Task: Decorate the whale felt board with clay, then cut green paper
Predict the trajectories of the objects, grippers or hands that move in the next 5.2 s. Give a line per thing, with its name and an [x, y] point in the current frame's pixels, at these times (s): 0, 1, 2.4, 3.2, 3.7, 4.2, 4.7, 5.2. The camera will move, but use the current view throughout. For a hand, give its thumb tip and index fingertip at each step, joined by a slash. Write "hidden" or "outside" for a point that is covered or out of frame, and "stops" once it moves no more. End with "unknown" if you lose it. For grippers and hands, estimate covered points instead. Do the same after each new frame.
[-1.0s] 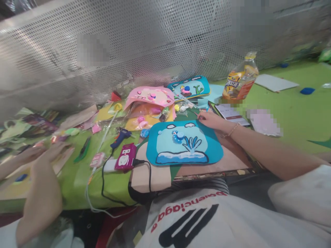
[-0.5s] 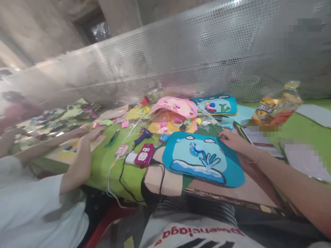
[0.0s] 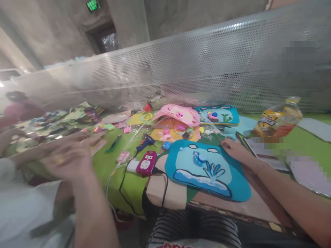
blue whale felt board: [205, 169] [198, 161] [200, 138] [183, 104] [182, 111] stops
right hand: [223, 146]/[222, 147] [227, 139]/[227, 145] [226, 139]/[221, 134] [200, 102]/[199, 102] [195, 110]/[194, 107] [198, 138]/[196, 138] [191, 127]/[191, 129] [191, 125]/[191, 124]

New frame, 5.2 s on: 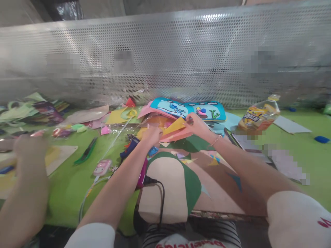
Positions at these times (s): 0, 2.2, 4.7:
yellow paper sheet: [172, 127] [209, 177] hidden
small bag of black clay: [178, 133] [178, 133] [161, 125]
left hand: [162, 135]/[161, 138] [181, 144]/[187, 134] [161, 123]/[163, 123]
right hand: [184, 123]/[184, 123] [251, 181]/[247, 162] unknown

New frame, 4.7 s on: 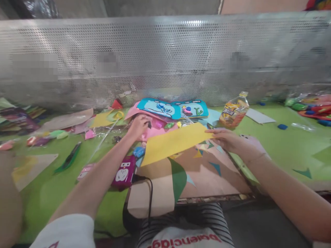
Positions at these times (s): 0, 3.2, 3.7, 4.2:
small bag of black clay: [148, 125] [157, 136] stops

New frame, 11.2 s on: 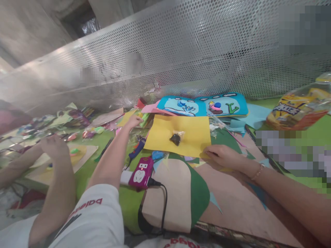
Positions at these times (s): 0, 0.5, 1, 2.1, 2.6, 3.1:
yellow paper sheet: [179, 136] [179, 135] [179, 136] [174, 136] [156, 129] [156, 129]
light green paper sheet: hidden hidden hidden outside [208, 162] [181, 177]
right hand: [207, 152]/[206, 157] [207, 152]/[205, 157] [207, 152]/[206, 157] [208, 152]/[204, 150] unknown

